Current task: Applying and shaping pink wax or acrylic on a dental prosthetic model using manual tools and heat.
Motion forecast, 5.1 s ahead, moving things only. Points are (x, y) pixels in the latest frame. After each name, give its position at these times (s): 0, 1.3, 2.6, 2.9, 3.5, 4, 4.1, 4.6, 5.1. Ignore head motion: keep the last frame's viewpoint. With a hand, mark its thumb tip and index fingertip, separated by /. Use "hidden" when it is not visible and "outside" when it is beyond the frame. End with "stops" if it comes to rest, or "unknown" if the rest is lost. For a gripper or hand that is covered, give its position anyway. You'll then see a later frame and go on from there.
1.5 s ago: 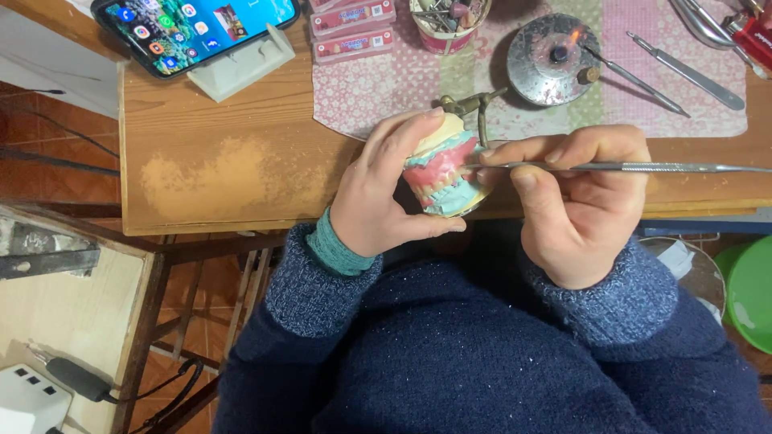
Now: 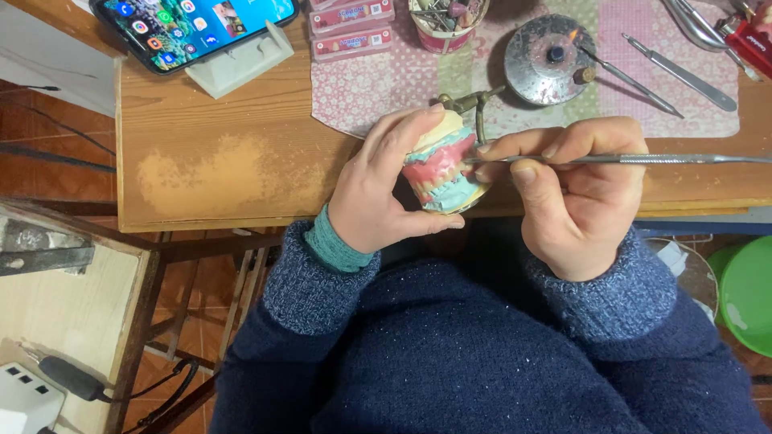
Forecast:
long double-ended metal wax carver: (627, 159) (648, 119) (640, 112) (637, 91) (659, 78) (603, 87) (608, 80) (635, 19) outside
right hand: (523, 161)/(567, 147) (534, 145)/(571, 132) (539, 150)/(571, 140) (549, 131)/(581, 114) (593, 101)/(625, 92) (528, 126)/(555, 109) (532, 122)/(559, 105) outside outside

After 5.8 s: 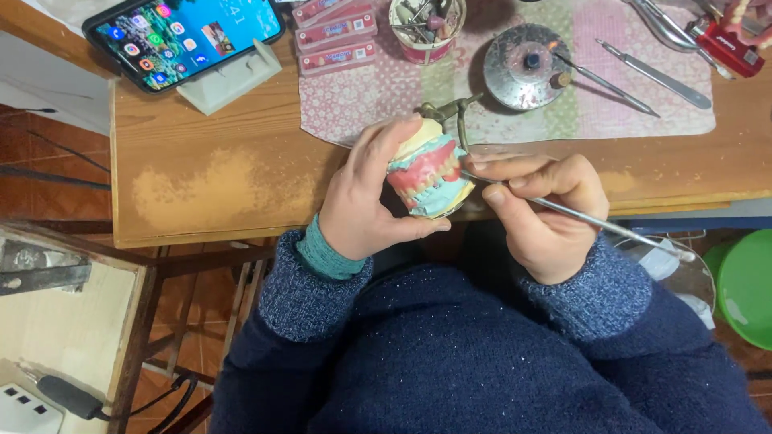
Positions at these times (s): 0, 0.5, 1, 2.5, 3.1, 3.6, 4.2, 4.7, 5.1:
long double-ended metal wax carver: (577, 215) (569, 218) (564, 213) (578, 179) (572, 184) (571, 185) (554, 218) (539, 229) (550, 214)
right hand: (493, 189)/(524, 190) (490, 194)/(528, 192) (490, 199)/(528, 197) (523, 170)/(547, 166) (496, 173)/(524, 174) (501, 179)/(529, 177) (485, 194)/(525, 192) (475, 205)/(511, 205) (492, 203)/(525, 195)

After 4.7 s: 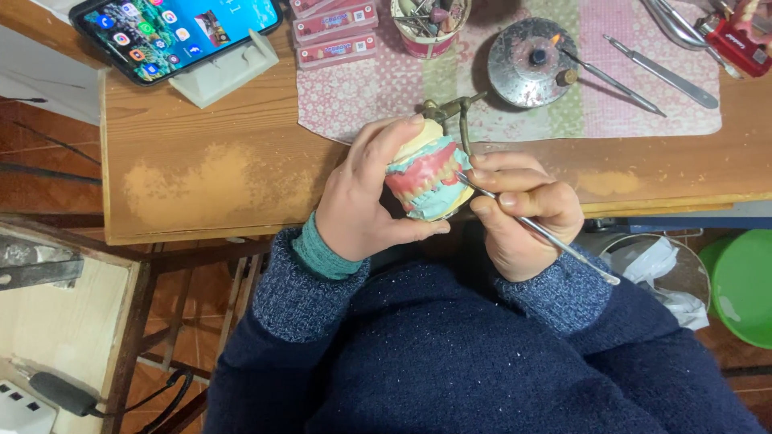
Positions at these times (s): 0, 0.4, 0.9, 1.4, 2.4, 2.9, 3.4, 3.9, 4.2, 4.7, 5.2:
dental model with pink wax dentures on articulator: (427, 172) (429, 172) (431, 171) (429, 168) (426, 167) (420, 162) (433, 141) (434, 149) (435, 157) (433, 165) (429, 155)
long double-ended metal wax carver: (539, 229) (551, 215) (556, 188) (570, 167) outside (758, 154) outside (544, 229) (551, 226) (577, 216) (549, 221)
translucent plastic squeeze-bottle torch: outside outside outside outside outside outside outside (511, 199) (515, 196) (534, 184) (509, 189)
left hand: (444, 227)/(414, 119) (443, 228)/(418, 117) (441, 225)/(416, 118) (441, 226)/(414, 115) (435, 226)/(408, 115) (433, 226)/(405, 114) (447, 188)/(403, 89) (438, 186)/(409, 109) (441, 196)/(413, 124) (437, 195)/(412, 136) (434, 192)/(410, 125)
right hand: (475, 205)/(511, 205) (493, 202)/(526, 195) (495, 187)/(522, 184) (506, 173)/(529, 169) outside (758, 30)/(723, 28) outside (495, 237)/(528, 176) (496, 231)/(537, 174) (509, 224)/(549, 161) (485, 230)/(526, 172)

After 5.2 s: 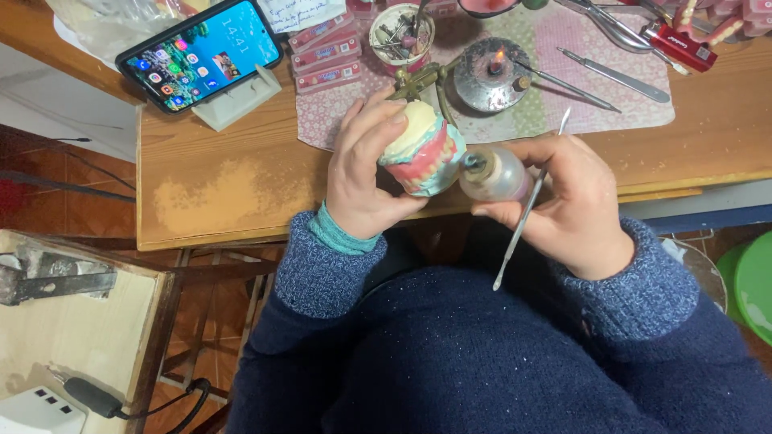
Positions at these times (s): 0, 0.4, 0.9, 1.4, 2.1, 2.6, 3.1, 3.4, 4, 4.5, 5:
dental model with pink wax dentures on articulator: (422, 149) (431, 151) (439, 148) (443, 150) (444, 158) stops
long double-ended metal wax carver: (532, 199) (595, 177) outside (651, 177) (605, 151) (605, 143) (601, 134) (601, 139) (600, 119) (601, 111) (605, 128)
translucent plastic squeeze-bottle torch: (495, 175) (561, 140) outside (731, 112) stops
left hand: (433, 186)/(401, 121) (440, 194)/(405, 122) (452, 197)/(424, 106) (456, 200)/(424, 104) (460, 202)/(435, 112) (458, 201)/(436, 111) (459, 200)/(437, 113) (458, 201)/(437, 113) (466, 198)/(436, 112) stops
right hand: (477, 212)/(507, 157) (541, 177)/(578, 122) (747, 96)/outside (583, 141)/(567, 131) (497, 153)/(519, 152) (498, 154)/(518, 155) (501, 151)/(521, 146) (501, 152)/(518, 151) (502, 141)/(521, 140) (501, 144)/(519, 143) (505, 147)/(527, 144)

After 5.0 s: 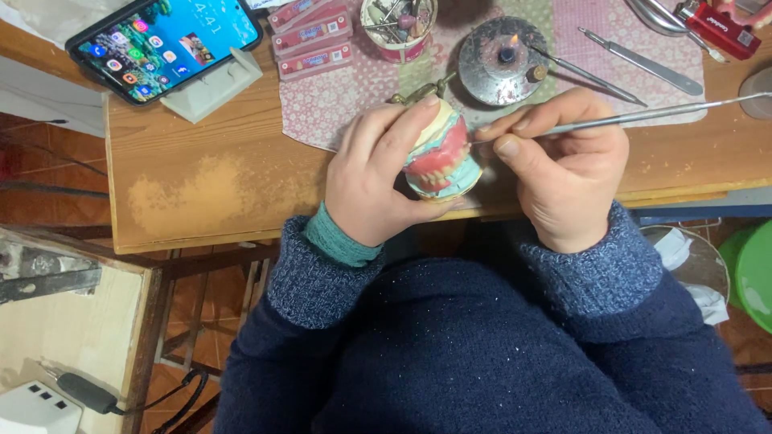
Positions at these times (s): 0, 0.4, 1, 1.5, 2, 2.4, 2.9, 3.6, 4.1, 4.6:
long double-ended metal wax carver: (621, 119) (620, 129) (621, 149) (624, 131) (626, 130) (619, 108) hidden hidden (594, 187) (587, 207)
right hand: (505, 139)/(530, 136) (507, 146)/(532, 145) (501, 151)/(528, 155) (508, 147)/(534, 147) (506, 144)/(532, 146) (508, 139)/(533, 137) outside (609, 13)/(640, 6) (507, 166)/(539, 169) (499, 172)/(539, 174)

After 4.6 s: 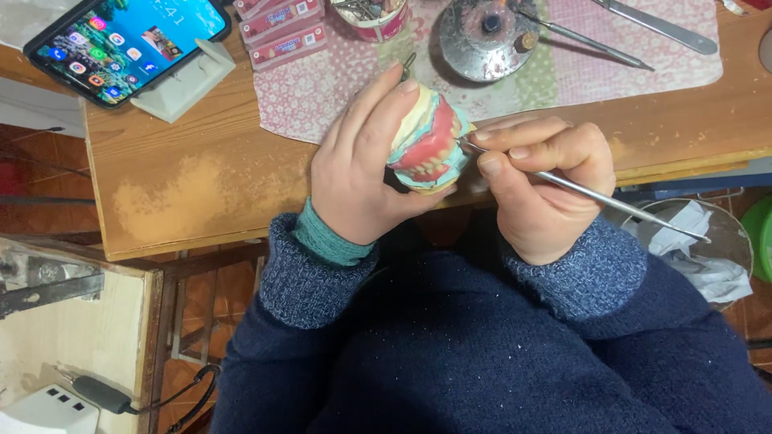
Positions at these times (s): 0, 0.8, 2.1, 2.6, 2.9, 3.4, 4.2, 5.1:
long double-ended metal wax carver: (584, 190) (581, 184) (598, 192) (594, 199) (623, 176) (623, 129) (628, 97) (563, 170)
right hand: (487, 157)/(530, 157) (486, 162)/(528, 157) (485, 161)/(521, 161) (482, 159)/(514, 162) (493, 151)/(527, 151) (495, 134)/(528, 128) (494, 124)/(528, 116) (488, 159)/(523, 160)

